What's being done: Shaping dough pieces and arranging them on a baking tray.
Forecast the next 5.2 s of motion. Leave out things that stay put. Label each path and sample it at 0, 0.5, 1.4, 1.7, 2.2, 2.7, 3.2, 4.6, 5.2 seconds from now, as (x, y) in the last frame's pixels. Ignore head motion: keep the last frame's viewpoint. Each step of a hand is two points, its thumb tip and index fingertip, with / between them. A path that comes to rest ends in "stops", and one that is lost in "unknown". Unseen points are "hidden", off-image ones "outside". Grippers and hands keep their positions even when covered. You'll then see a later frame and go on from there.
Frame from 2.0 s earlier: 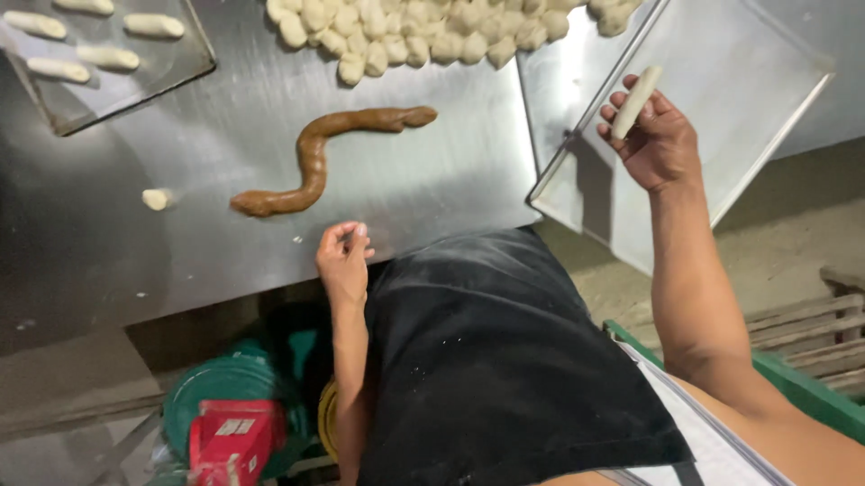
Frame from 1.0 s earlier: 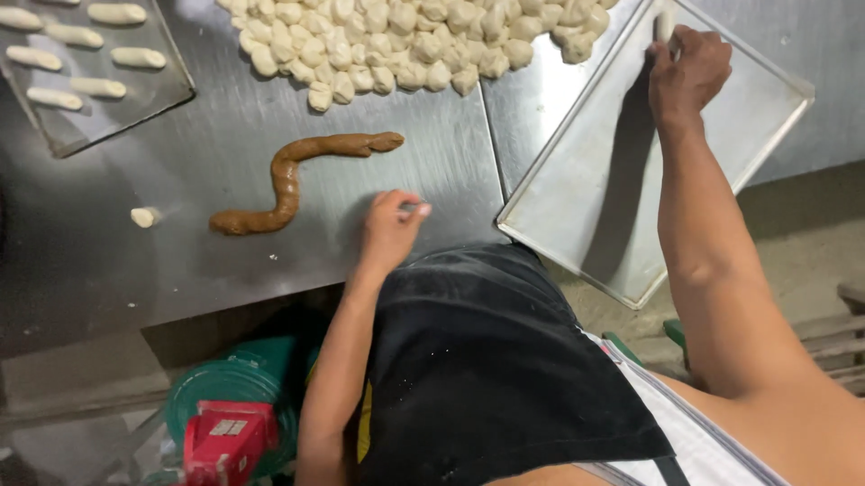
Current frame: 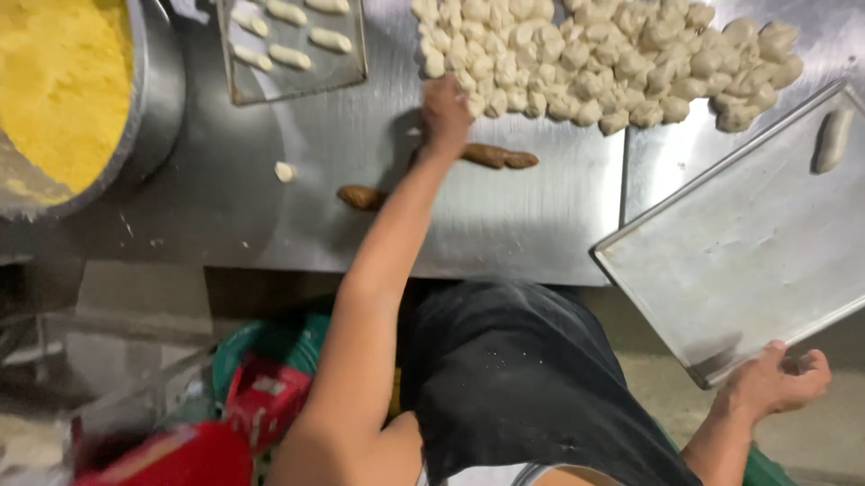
white dough piece: hidden (427, 115) (381, 276) (378, 291) (414, 247) (464, 233) (479, 251) (523, 228) (539, 235)
brown filling rope: (466, 153) (466, 153) (414, 201) (397, 193) (424, 183) stops
left hand: (462, 99)/(453, 77) (434, 118)/(425, 116) (378, 282)/(375, 264) (373, 295)/(371, 281) (415, 249)/(415, 233) (457, 229)/(468, 216) (489, 258)/(490, 236) (521, 235)/(529, 233) (476, 244)/(475, 235)
right hand: (776, 355)/(813, 355) (510, 200)/(529, 174) (499, 229)/(504, 209) (490, 223)/(489, 214) (521, 241)/(519, 223) (477, 241)/(475, 231) (486, 253)/(484, 236) (536, 240)/(532, 232) (529, 182)/(570, 143)

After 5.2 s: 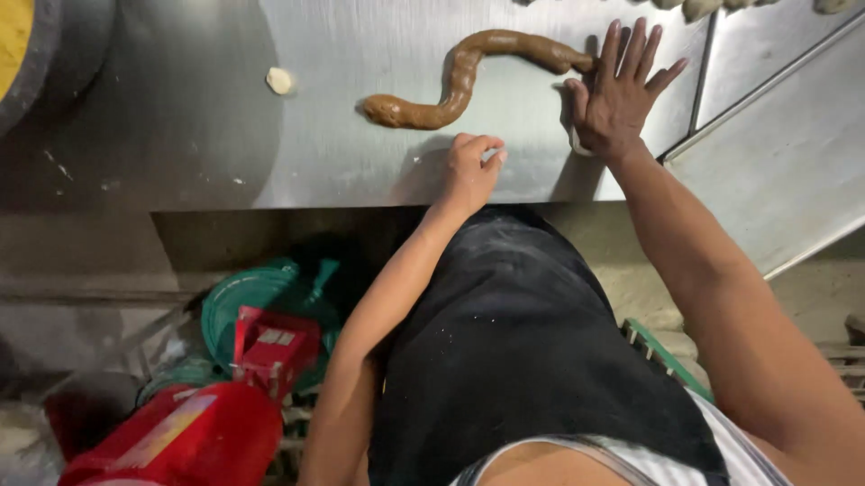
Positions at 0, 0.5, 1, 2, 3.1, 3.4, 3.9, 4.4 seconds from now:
white dough piece: (581, 139) (585, 145) (577, 141) (578, 146) (565, 150) (561, 152) (542, 151) (719, 119)
left hand: (503, 155)/(502, 144) (564, 138)/(558, 128) (562, 126)/(557, 120) (570, 145)/(570, 121) (408, 209)/(396, 203) (351, 218)/(345, 217) (354, 185)/(354, 183) (436, 162)/(435, 160)
right hand: (573, 73)/(627, 20) (646, 105)/(654, 111) (604, 153)/(615, 126) (597, 144)/(589, 123) (562, 140)/(614, 94) (537, 159)/(594, 120) (551, 156)/(554, 140) (738, 122)/(744, 107)

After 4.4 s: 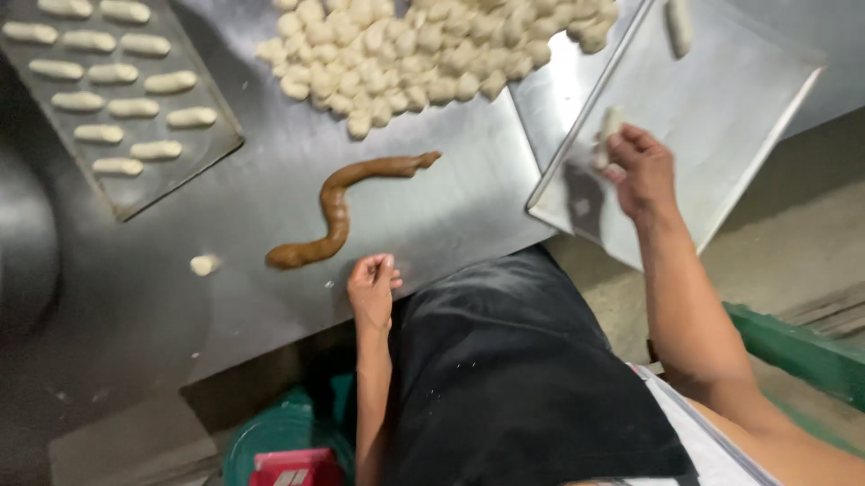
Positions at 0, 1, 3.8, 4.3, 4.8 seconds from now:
white dough piece: (608, 138) outside stops
left hand: (389, 260)/(388, 259) (534, 193)/(536, 191) outside outside (156, 366)/(133, 372)
right hand: (614, 139)/(615, 125) (753, 148)/(751, 159) unknown

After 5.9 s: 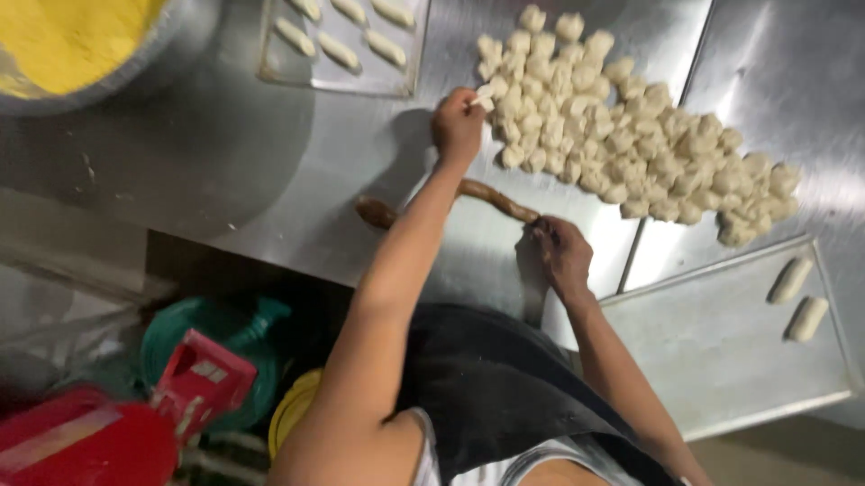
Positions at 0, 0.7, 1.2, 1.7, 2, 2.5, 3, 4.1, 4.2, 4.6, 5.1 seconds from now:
white dough piece: (484, 97) (384, 263) (398, 243) (432, 283) (500, 293) (523, 268) (524, 275) (523, 280) (522, 280) (518, 277) (513, 267)
left hand: (477, 105)/(473, 99) (383, 270)/(376, 256) (399, 248)/(403, 235) (427, 291)/(440, 270) (498, 291)/(508, 277) (518, 271)/(516, 243) (521, 269)/(510, 261) (464, 282)/(468, 272) (456, 285)/(458, 273) (497, 276)/(502, 271) (515, 259)/(513, 246)
right hand: (538, 231)/(545, 218) (545, 246)/(547, 243) (502, 286)/(512, 266) (433, 297)/(451, 270) (502, 292)/(511, 294) (529, 286)/(536, 271) (539, 278)/(542, 274) (519, 231)/(555, 204) (512, 233)/(552, 204) (535, 250)/(549, 236) (527, 257)/(533, 247)

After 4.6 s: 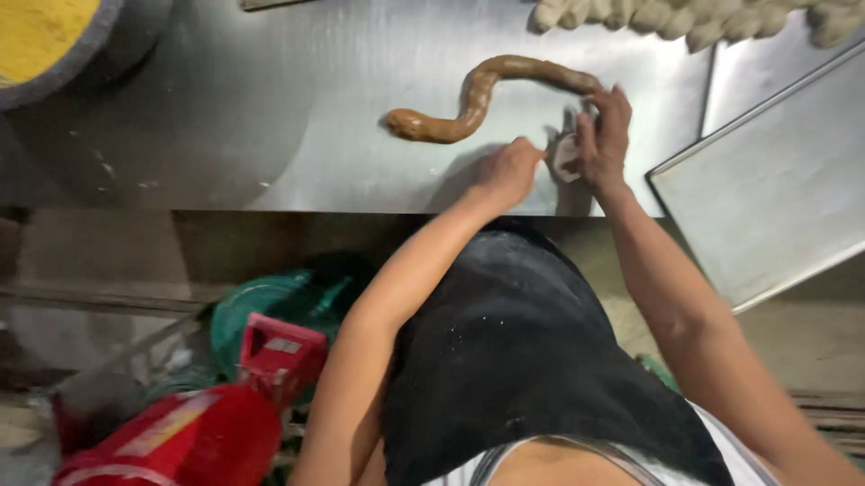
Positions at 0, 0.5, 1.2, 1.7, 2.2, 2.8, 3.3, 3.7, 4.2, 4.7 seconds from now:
empty-looking silver baking tray: (777, 182) (777, 182) (777, 182) (777, 182) (777, 182) (777, 182) (777, 182) (777, 182) (781, 147) (762, 161)
white dough piece: (564, 157) (562, 144) (565, 141) (558, 139) (550, 156) (556, 141) (751, 140) outside outside outside
left hand: (539, 162)/(544, 154) (557, 138)/(551, 122) (558, 151)/(555, 139) (546, 145)/(550, 132) (509, 166)/(504, 127) (411, 196)/(397, 180) (453, 169)/(446, 154) (477, 166)/(467, 154) (524, 171)/(513, 156) (601, 182)/(586, 168)
right hand: (579, 117)/(593, 93) (571, 130)/(575, 114) (566, 147)/(570, 136) (574, 149)/(566, 131) (543, 195)/(563, 155) (550, 169)/(579, 135) (714, 152)/(690, 133) (841, 134)/(858, 125) (853, 181)/outside (802, 237)/(774, 238)

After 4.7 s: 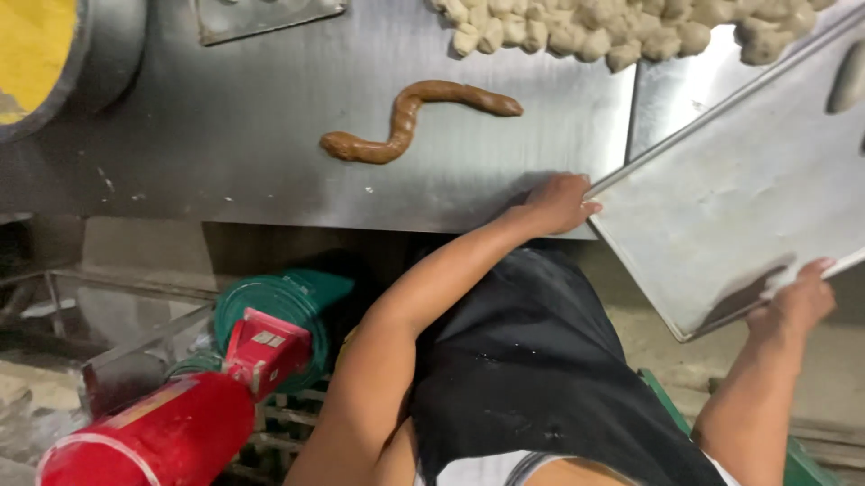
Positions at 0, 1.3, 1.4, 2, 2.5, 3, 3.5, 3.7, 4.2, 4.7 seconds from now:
empty-looking silver baking tray: (743, 182) (624, 261) stops
white dough piece: hidden (361, 249) (360, 239) (404, 141) (376, 162) (349, 173) (511, 158) (548, 145) (546, 139) (555, 143)
brown filling rope: (407, 105) (414, 146) (412, 137) (416, 108) (427, 104) (444, 91) stops
left hand: (593, 203)/(580, 189) (359, 251)/(354, 241) (358, 243)/(353, 234) (397, 137)/(408, 131) (374, 161)/(379, 155) (341, 174)/(344, 166) (505, 159)/(514, 137) (554, 147)/(554, 131) (548, 144)/(529, 145) (533, 153)/(548, 142)
right hand: (823, 258)/(795, 259) (521, 153)/(518, 141) (530, 152)/(530, 148) (522, 145)/(530, 120) (488, 98)/(494, 91) (495, 144)/(499, 129) (517, 160)/(521, 133) (554, 143)/(561, 136) (563, 144)/(565, 137) (569, 127)/(575, 115)

